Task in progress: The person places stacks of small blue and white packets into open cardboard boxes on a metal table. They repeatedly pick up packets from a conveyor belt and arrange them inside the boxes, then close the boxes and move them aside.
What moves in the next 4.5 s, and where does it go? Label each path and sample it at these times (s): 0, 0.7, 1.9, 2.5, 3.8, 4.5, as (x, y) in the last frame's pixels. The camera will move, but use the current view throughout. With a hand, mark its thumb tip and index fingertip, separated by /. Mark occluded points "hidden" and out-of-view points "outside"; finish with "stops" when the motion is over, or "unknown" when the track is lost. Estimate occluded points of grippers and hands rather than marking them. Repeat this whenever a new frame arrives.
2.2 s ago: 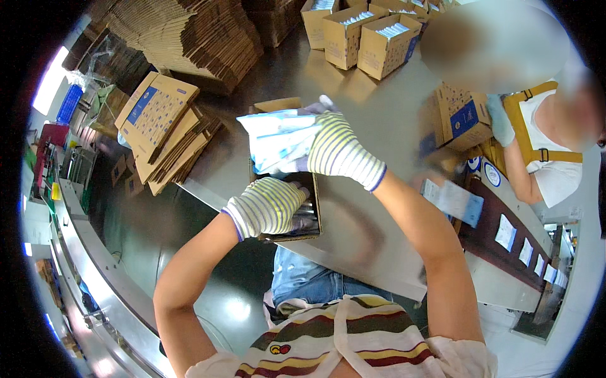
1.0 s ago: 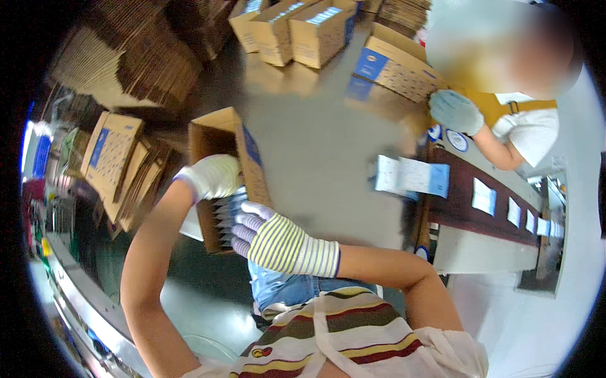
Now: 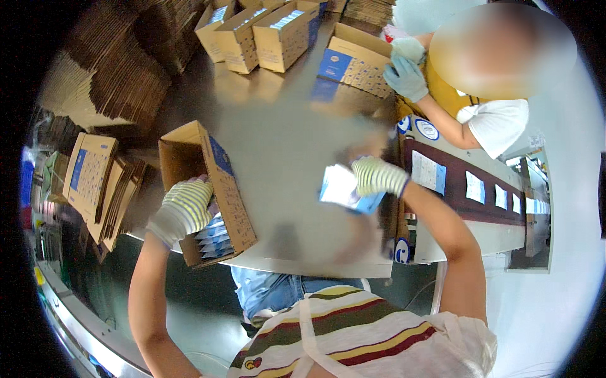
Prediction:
cardboard box with blue label: (205, 194) (221, 206) (204, 60) stops
cardboard box with blue label: (90, 173) (90, 173) (86, 171) (81, 183) (202, 184) (183, 178)
stack of blue and white packets: (348, 189) (162, 143) hidden hidden hidden hidden
left hand: (214, 206)/(208, 190) (230, 201)/(218, 190) (114, 179)/(102, 150) (95, 207)/(89, 184) (184, 202)/(153, 170) (205, 200)/(181, 180)
right hand: (353, 200)/(359, 180) (178, 172)/(173, 122) (225, 230)/(204, 203) (246, 240)/(236, 214) (252, 172)/(253, 153) (249, 151)/(260, 122)

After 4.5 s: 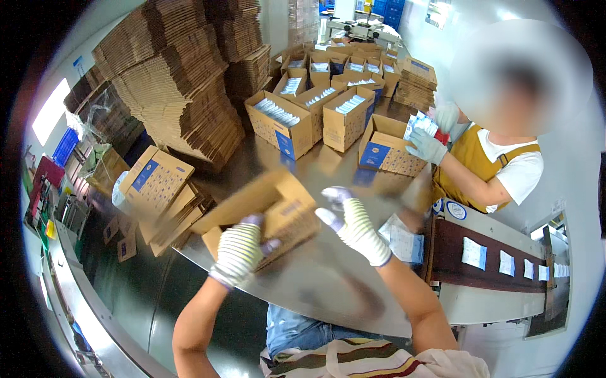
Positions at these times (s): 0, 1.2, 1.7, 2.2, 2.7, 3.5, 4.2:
cardboard box with blue label: (260, 219) (272, 212) (276, 214) (284, 209) (296, 211) (296, 210) (300, 209)
left hand: (272, 241)/(254, 220) (267, 276)/(277, 261) (299, 274)/(288, 252) (299, 272)/(285, 251) (295, 267)/(282, 250) stops
right hand: (318, 212)/(329, 191) (278, 248)/(284, 224) (285, 222)/(278, 217) stops

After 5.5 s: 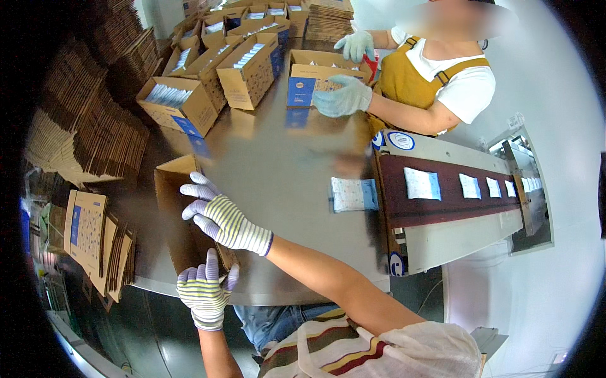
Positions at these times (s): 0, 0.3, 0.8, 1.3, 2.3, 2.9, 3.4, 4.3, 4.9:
cardboard box with blue label: (189, 217) (191, 217) (191, 221) (190, 219) (190, 214) (192, 217) (219, 221) (205, 235) (197, 245)
stack of blue and white packets: (353, 195) (353, 195) (353, 195) (353, 195) (227, 214) (209, 232) (231, 258) (242, 272) (234, 278)
stack of blue and white packets: hidden hidden hidden hidden (350, 195) (350, 195) (350, 195) (350, 195) (336, 216)
left hand: (233, 265)/(211, 251) (232, 264)/(210, 249) (231, 263)/(210, 250) (232, 264)/(211, 250) (238, 276)/(228, 251) (217, 255)/(212, 236) (226, 229)/(222, 228) (244, 262)/(218, 263) (240, 269)/(219, 266)
right hand: (198, 219)/(190, 219) (198, 220)/(191, 210) (398, 165)/(393, 157) (378, 181)/(371, 167) (250, 246)/(240, 201) (239, 249)/(227, 204) (253, 279)/(236, 219) (340, 172)/(339, 151) (348, 224)/(347, 199)

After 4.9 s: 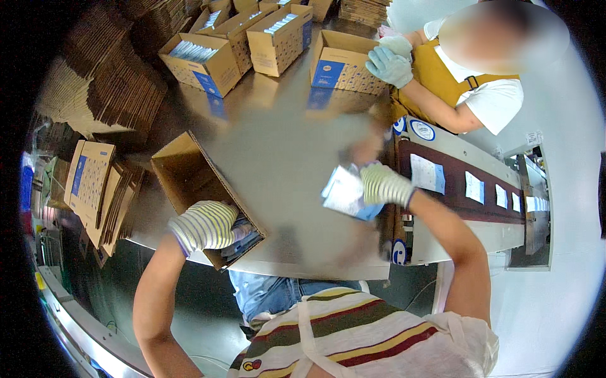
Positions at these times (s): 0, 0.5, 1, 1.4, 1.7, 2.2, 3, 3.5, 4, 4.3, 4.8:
cardboard box with blue label: (206, 198) (212, 196) (227, 200) (233, 201) (233, 189) (215, 193) (218, 214) (218, 213) (221, 230) (244, 237) (233, 241)
stack of blue and white packets: (241, 236) (246, 237) (257, 237) (257, 260) stops
stack of blue and white packets: (350, 194) (331, 201) (191, 179) (208, 177) (225, 185) (217, 206) (224, 220) (230, 216) (232, 222) hidden hidden
stack of blue and white packets: hidden (368, 175) (368, 175) (368, 175) (368, 175) (368, 175) (360, 187) (331, 214) (228, 141) (184, 175) (173, 192)
left hand: (247, 229)/(225, 224) (252, 230)/(230, 224) (258, 232)/(248, 217) (200, 140)/(195, 135) (211, 163)/(209, 163) (221, 186)/(219, 184) (232, 226)/(235, 205) (239, 222)/(236, 202) (236, 218)/(240, 202) (246, 233)/(240, 218) (247, 242)/(243, 228)
right hand: (361, 204)/(363, 179) (330, 206)/(321, 185) (212, 201)/(205, 153) (235, 202)/(211, 154) (241, 278)/(219, 245) (217, 279)/(203, 266) (364, 187)/(367, 170) (324, 231)/(314, 208) (221, 185)/(212, 136) (191, 198)/(188, 165) (201, 194)/(190, 179)

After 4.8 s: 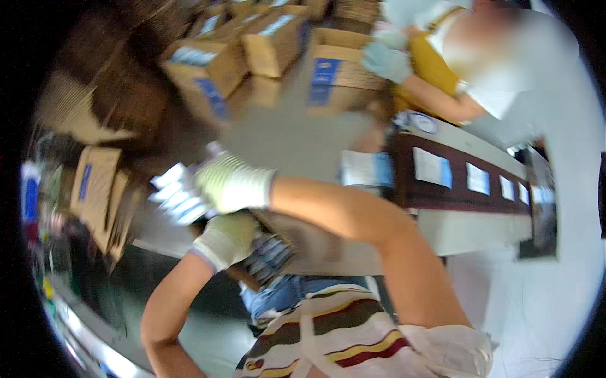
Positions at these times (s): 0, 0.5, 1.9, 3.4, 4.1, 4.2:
cardboard box with blue label: (241, 241) (239, 235) (211, 83) stops
cardboard box with blue label: (95, 184) (95, 184) (95, 184) (201, 199) (209, 178) (208, 179)
stack of blue and white packets: (180, 194) (215, 203) hidden hidden hidden hidden
left hand: (256, 241)/(251, 228) (274, 250)/(258, 237) (144, 196)/(134, 174) (123, 210)/(115, 204) (164, 194)/(154, 175) (160, 194)/(149, 173)
right hand: (208, 195)/(196, 181) (229, 207)/(215, 189) (226, 121)/(212, 115) (249, 167)/(237, 165) (238, 142)/(247, 128) (240, 143)/(248, 129)

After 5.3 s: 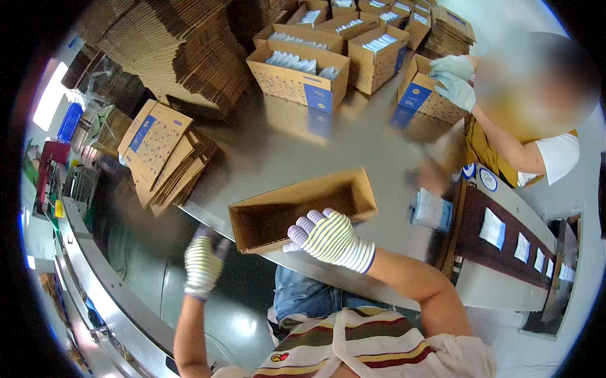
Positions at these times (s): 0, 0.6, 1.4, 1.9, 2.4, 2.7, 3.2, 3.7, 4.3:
cardboard box with blue label: (303, 210) (285, 178) (276, 179) stops
left hand: (232, 246)/(223, 229) (287, 247)/(278, 235) (270, 240)/(268, 231) (270, 241)/(267, 231) (269, 239)/(266, 230) (268, 239)/(265, 230) (268, 240)/(266, 230) (266, 238)/(263, 236) (276, 233)/(269, 236)
right hand: (288, 245)/(298, 229) (301, 178)/(298, 170) (289, 176)/(282, 174) (288, 176)/(283, 174) (288, 175)/(283, 174) (287, 176)/(282, 175) (289, 176)/(283, 175) (287, 177)/(284, 174) (396, 205)/(394, 189)

